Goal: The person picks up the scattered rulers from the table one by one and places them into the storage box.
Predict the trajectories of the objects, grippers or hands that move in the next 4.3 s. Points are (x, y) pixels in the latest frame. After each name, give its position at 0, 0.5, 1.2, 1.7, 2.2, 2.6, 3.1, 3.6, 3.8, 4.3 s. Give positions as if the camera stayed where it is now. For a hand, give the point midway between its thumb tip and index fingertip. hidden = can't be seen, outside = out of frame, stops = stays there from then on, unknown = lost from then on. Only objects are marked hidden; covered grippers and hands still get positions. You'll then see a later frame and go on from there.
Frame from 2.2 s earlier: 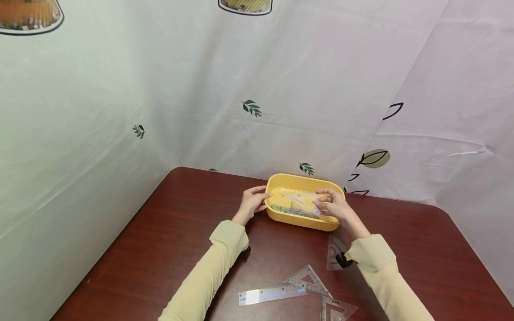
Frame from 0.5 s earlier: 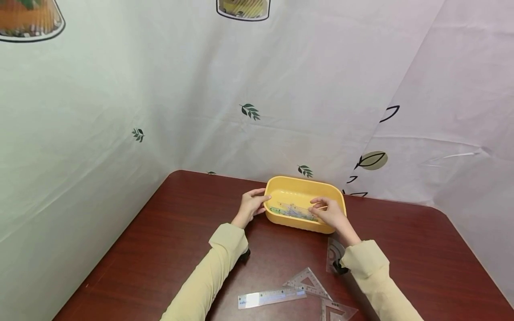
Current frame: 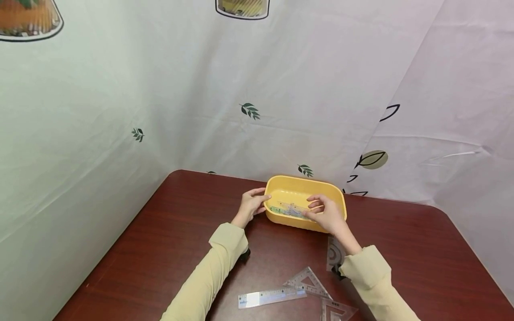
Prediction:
clear straight ruler with blue label: (271, 297) (271, 297) (271, 297) (271, 297) (267, 298) (267, 299) (266, 297) (269, 295) (272, 287) (282, 249)
right hand: (304, 209) (290, 227) (277, 277) (270, 300) (271, 304) (271, 306) (270, 299) (275, 294) (279, 283) (291, 250)

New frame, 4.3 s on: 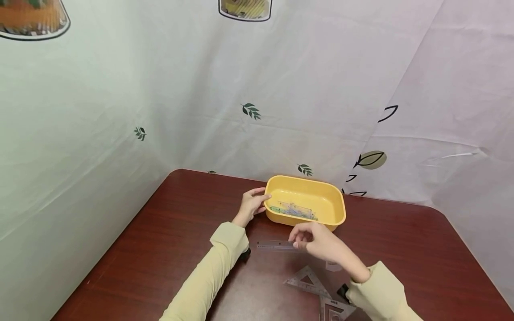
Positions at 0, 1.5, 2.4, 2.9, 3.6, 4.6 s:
clear straight ruler with blue label: (283, 247) (290, 204) (288, 209) (288, 209) (290, 211) hidden
right hand: (291, 247) (297, 208) (295, 217) (296, 218) (298, 205) (320, 224)

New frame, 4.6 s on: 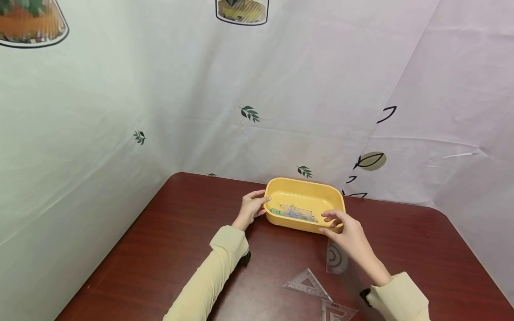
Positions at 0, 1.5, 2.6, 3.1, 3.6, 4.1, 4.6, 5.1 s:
right hand: (320, 226) (330, 256) (329, 257) (330, 258) (331, 257) (332, 260) (335, 259) (343, 251)

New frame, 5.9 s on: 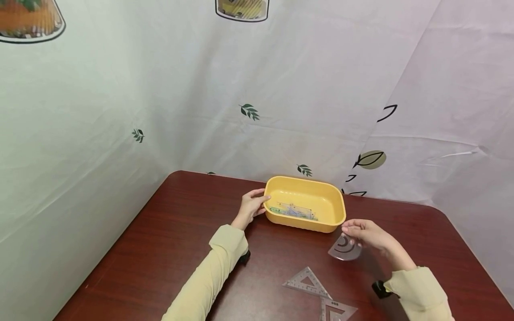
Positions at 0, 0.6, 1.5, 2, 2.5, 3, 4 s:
clear semicircular protractor: (346, 247) (329, 215) (307, 210) (303, 212) (302, 213) hidden hidden
right hand: (340, 233) (329, 204) (309, 204) (309, 209) (309, 210) (309, 217) (308, 272)

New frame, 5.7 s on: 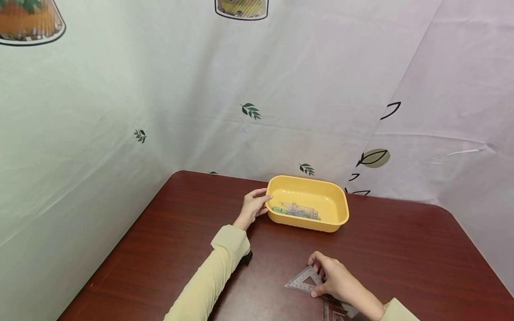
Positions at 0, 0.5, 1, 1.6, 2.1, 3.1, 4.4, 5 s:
clear isosceles triangle ruler: (308, 281) (307, 281) (311, 269) (317, 235) (317, 214) (304, 210) (301, 212) hidden
right hand: (308, 286) (310, 280) (311, 263) (321, 230) (319, 207) (308, 204) (308, 204) (308, 215)

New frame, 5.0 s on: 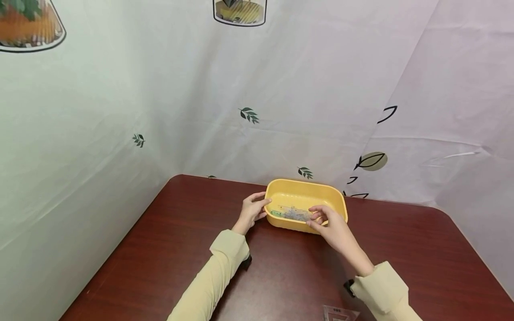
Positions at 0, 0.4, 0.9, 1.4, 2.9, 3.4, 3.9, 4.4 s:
clear long triangle ruler: (338, 316) (338, 316) (338, 316) (338, 316) (333, 316) (332, 316) (333, 313) (326, 288)
right hand: (306, 219) (311, 243) (329, 281) (331, 311) outside (332, 316) (334, 318) (329, 287)

